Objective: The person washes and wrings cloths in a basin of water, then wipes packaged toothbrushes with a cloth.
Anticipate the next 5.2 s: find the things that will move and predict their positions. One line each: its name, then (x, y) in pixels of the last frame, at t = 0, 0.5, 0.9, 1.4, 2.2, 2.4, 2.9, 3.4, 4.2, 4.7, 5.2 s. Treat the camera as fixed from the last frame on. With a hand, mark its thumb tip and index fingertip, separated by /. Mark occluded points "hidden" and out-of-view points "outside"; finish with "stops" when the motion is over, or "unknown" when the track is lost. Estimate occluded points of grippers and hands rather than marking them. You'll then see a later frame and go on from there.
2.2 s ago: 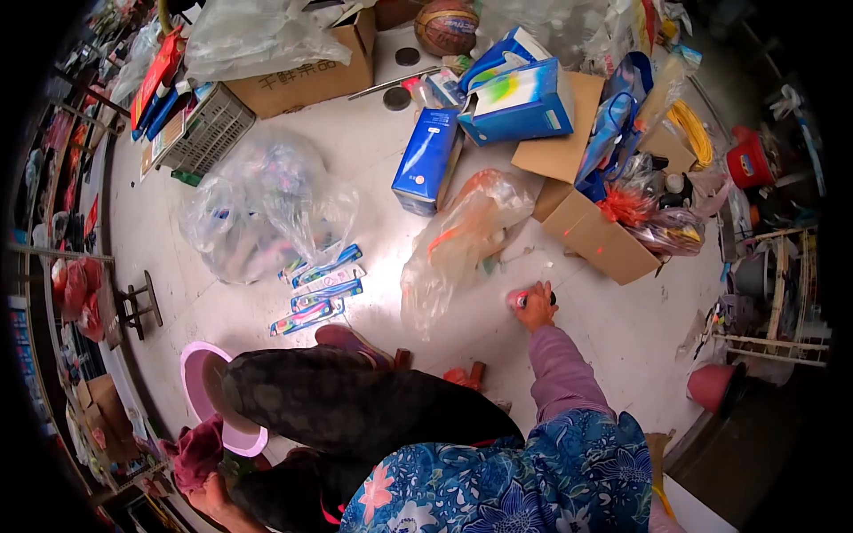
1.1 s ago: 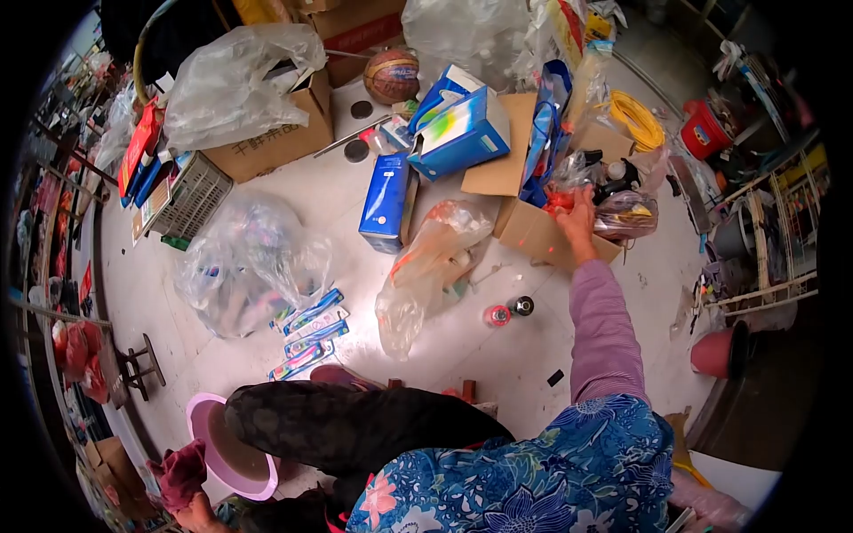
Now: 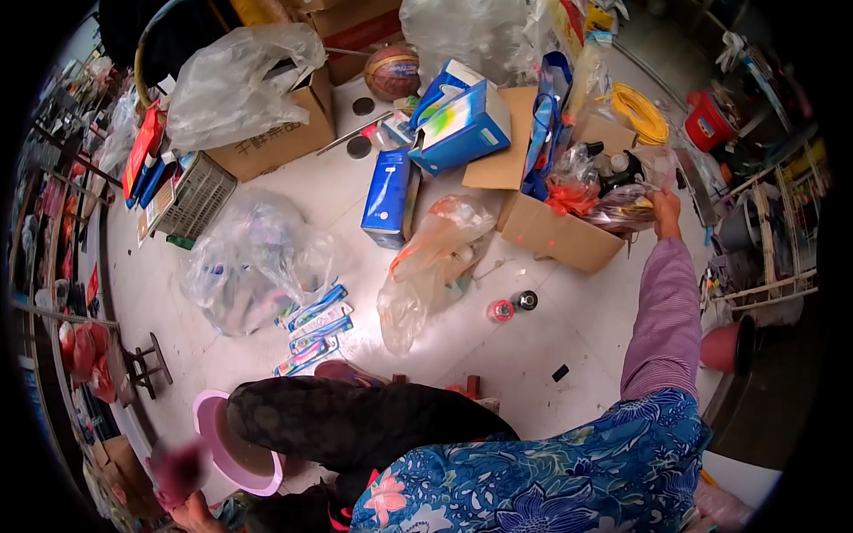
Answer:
maroon cloth: (179, 472) (181, 474) (194, 487) (201, 488) (205, 494) (202, 489) (210, 504) (206, 500) (205, 493) (207, 486) (222, 409)
translucent plastic bag with orange print: (432, 269) (432, 269) (432, 274) (446, 254) (445, 235) (437, 240) stops
left hand: (159, 479)/(154, 459) (160, 491)/(158, 474) (176, 506)/(175, 490) (182, 499)/(175, 481) (188, 507)/(179, 489) (185, 500)/(180, 483) (194, 524)/(185, 500) (191, 519)/(182, 494) (191, 511)/(185, 489) (194, 506)/(188, 484) (217, 416)/(224, 402)
right hand: (648, 191)/(651, 185) (505, 201)/(510, 169) (439, 321)/(402, 288) (483, 210)/(489, 209) (468, 168)/(474, 152) (350, 246)/(330, 229) (211, 523)/(225, 529) outside (147, 508)/(156, 512) (122, 444)/(128, 452) (212, 418)/(205, 399)

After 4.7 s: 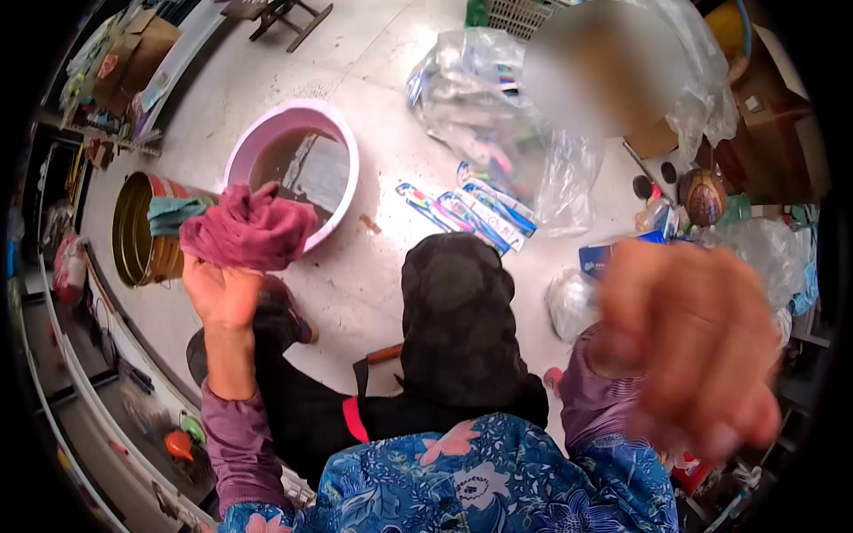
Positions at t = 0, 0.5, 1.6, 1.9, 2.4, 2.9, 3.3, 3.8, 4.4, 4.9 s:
maroon cloth: (248, 228) (404, 194) (495, 237) (499, 236) (503, 220) (323, 197) (275, 249) (219, 275) (255, 178) (281, 128)
blue packaged toothbrush: (490, 219) (490, 219) (484, 210) (489, 209) (491, 172) (260, 138) (239, 193) (251, 168) (270, 202) (289, 236)
left hand: (189, 226)/(222, 192) (387, 189)/(403, 184) (399, 295)/(410, 304) (395, 293)/(405, 303) (387, 290)/(398, 297) (232, 197)/(274, 172) (205, 191)/(244, 168) (251, 209)/(256, 191) (250, 200)/(277, 184) (292, 270)/(303, 237)
right hand: (736, 422)/(712, 429) (394, 194)/(391, 153) (491, 237)/(504, 218) (498, 231)/(502, 231) (501, 203)/(502, 200) (287, 175)/(294, 172) (251, 229)/(257, 229) (240, 281)/(202, 265) (254, 163)/(238, 137) (292, 126)/(272, 125)

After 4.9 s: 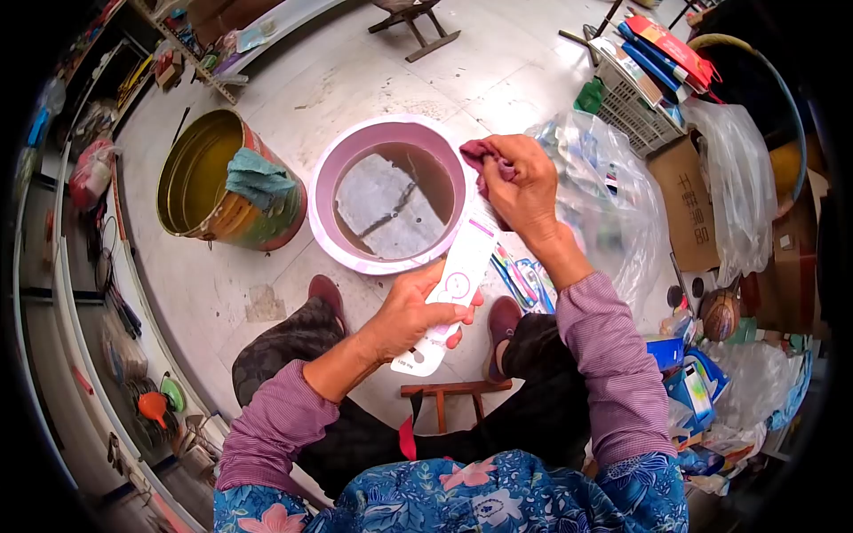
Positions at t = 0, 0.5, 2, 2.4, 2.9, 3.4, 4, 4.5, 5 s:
maroon cloth: (485, 163) (537, 169) (456, 220) (438, 233) (506, 256) (498, 265) (481, 239) (507, 185) (493, 181)
blue packaged toothbrush: (456, 273) (461, 224) (447, 249) (441, 251) (435, 261) (430, 200) (379, 216) (436, 256) (442, 273)
left hand: (470, 314)/(477, 282) (455, 301)/(464, 240) (458, 294)/(462, 247) (452, 297)/(457, 251) (394, 294)/(428, 253) (400, 219)/(340, 145) (362, 191)/(400, 197) (421, 227)/(455, 276) (429, 242)/(460, 295)
right hand: (494, 167)/(480, 156) (540, 131)/(532, 131) (458, 228)/(443, 214) (447, 235)/(428, 229) (493, 256)/(475, 225) (478, 247)/(475, 244) (472, 207)/(461, 185) (519, 152)/(514, 140) (501, 164)/(493, 160)

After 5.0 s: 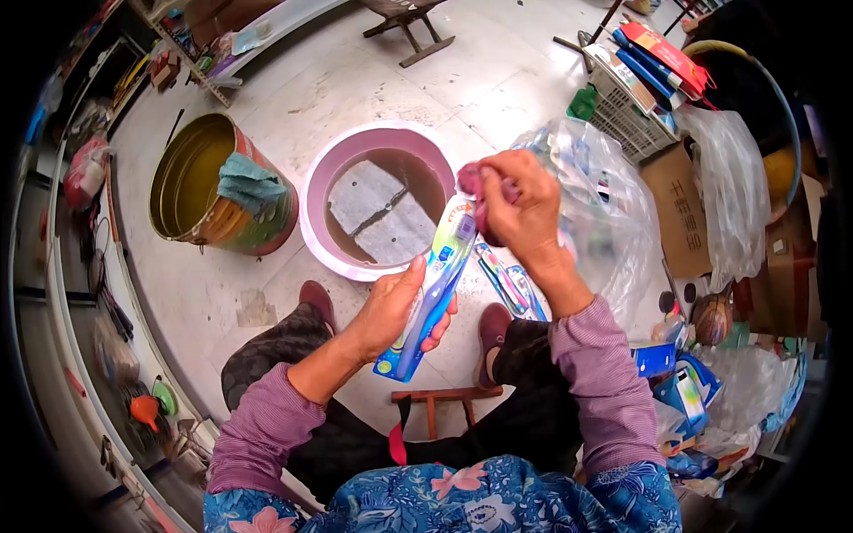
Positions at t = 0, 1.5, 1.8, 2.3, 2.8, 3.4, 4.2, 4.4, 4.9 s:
maroon cloth: (482, 191) (599, 242) (540, 279) (539, 280) (539, 283) (635, 330) (608, 278) (568, 334) (568, 289)
large clear bag of toothbrushes: (593, 207) (597, 204) (605, 216) (619, 216) (609, 215) (609, 215) (609, 215) (609, 215) (601, 207)
blue packaged toothbrush: (431, 282) (429, 237) (442, 236) (481, 227) (510, 216) (631, 289) hidden hidden hidden
left hand: (418, 252)/(449, 304) (418, 214)/(437, 210) (434, 214)/(451, 210) (473, 206)/(494, 220) (493, 202)/(514, 214) (496, 211)/(512, 207) (472, 209)/(495, 219) (476, 214)/(496, 226) (465, 216)/(487, 231)
right hand: (490, 173)/(483, 169) (611, 220)/(618, 216) (538, 264)/(531, 244) (566, 227)/(574, 226) (518, 248)/(516, 245) (635, 299)/(632, 298) (621, 255)/(614, 255) (568, 308)/(567, 311) (555, 260)/(565, 241)

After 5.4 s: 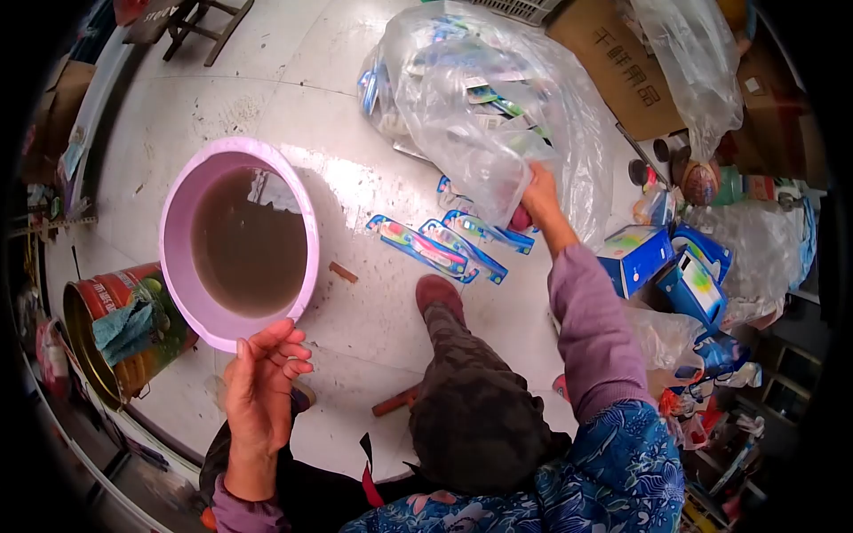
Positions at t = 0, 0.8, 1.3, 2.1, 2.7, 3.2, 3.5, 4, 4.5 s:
maroon cloth: (521, 213) (490, 252) (467, 280) (262, 458) (183, 463) (197, 342) (236, 361) (252, 404) (178, 474)
large clear bag of toothbrushes: (486, 113) (471, 138) stops
blue packaged toothbrush: (465, 251) (475, 244) (439, 227) (197, 358) (238, 389) (284, 428) (228, 380) (235, 400) (211, 378)
left hand: (231, 341)/(282, 324) (248, 344)/(300, 334) (288, 353)/(313, 332) (181, 400)/(181, 343) (200, 411)/(227, 405) (244, 454)/(275, 421) (201, 433)/(203, 377) (190, 432)/(245, 432) (172, 405)/(203, 393)
right hand: (509, 176)/(513, 168) (495, 244)/(501, 242) (451, 258)/(460, 256) (191, 429)/(211, 415) (200, 461)/(172, 466) (191, 328)/(174, 330) (123, 301)/(182, 288) (164, 357)/(184, 337) (193, 479)/(175, 476)

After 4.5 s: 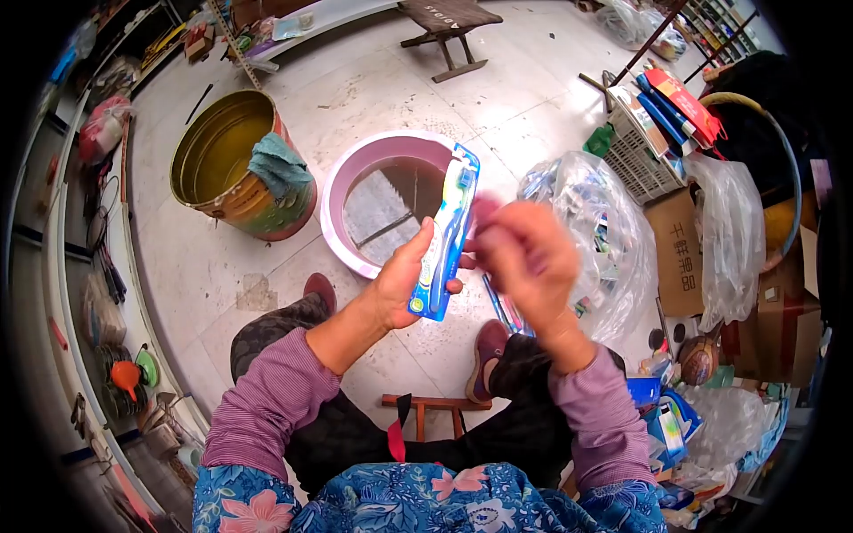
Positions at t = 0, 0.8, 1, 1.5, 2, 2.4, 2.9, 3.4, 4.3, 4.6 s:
maroon cloth: (489, 227) (453, 248) (465, 224) (412, 311) (471, 229) (486, 218) (493, 204) (507, 196) (540, 228) (507, 215)
blue packaged toothbrush: (445, 233) (452, 248) (454, 237) (412, 190) (464, 226) (463, 228) (480, 259) (478, 244) (455, 275) (466, 231)
left hand: (425, 217)/(467, 228) (432, 229)/(463, 263) (435, 226)/(466, 249) (389, 176)/(435, 187) (450, 223)/(469, 241) (455, 230)/(472, 258) (478, 266)/(482, 286) (457, 227)/(483, 276) (459, 306)/(464, 279) (449, 219)/(478, 255)
right hand: (493, 237)/(495, 224) (462, 254)/(450, 238) (473, 226)/(463, 209) (425, 336)/(413, 326) (490, 241)/(484, 223) (486, 246)/(488, 235) (515, 227)/(511, 215) (507, 216)/(504, 198) (547, 188)/(538, 182) (507, 203)/(504, 206)

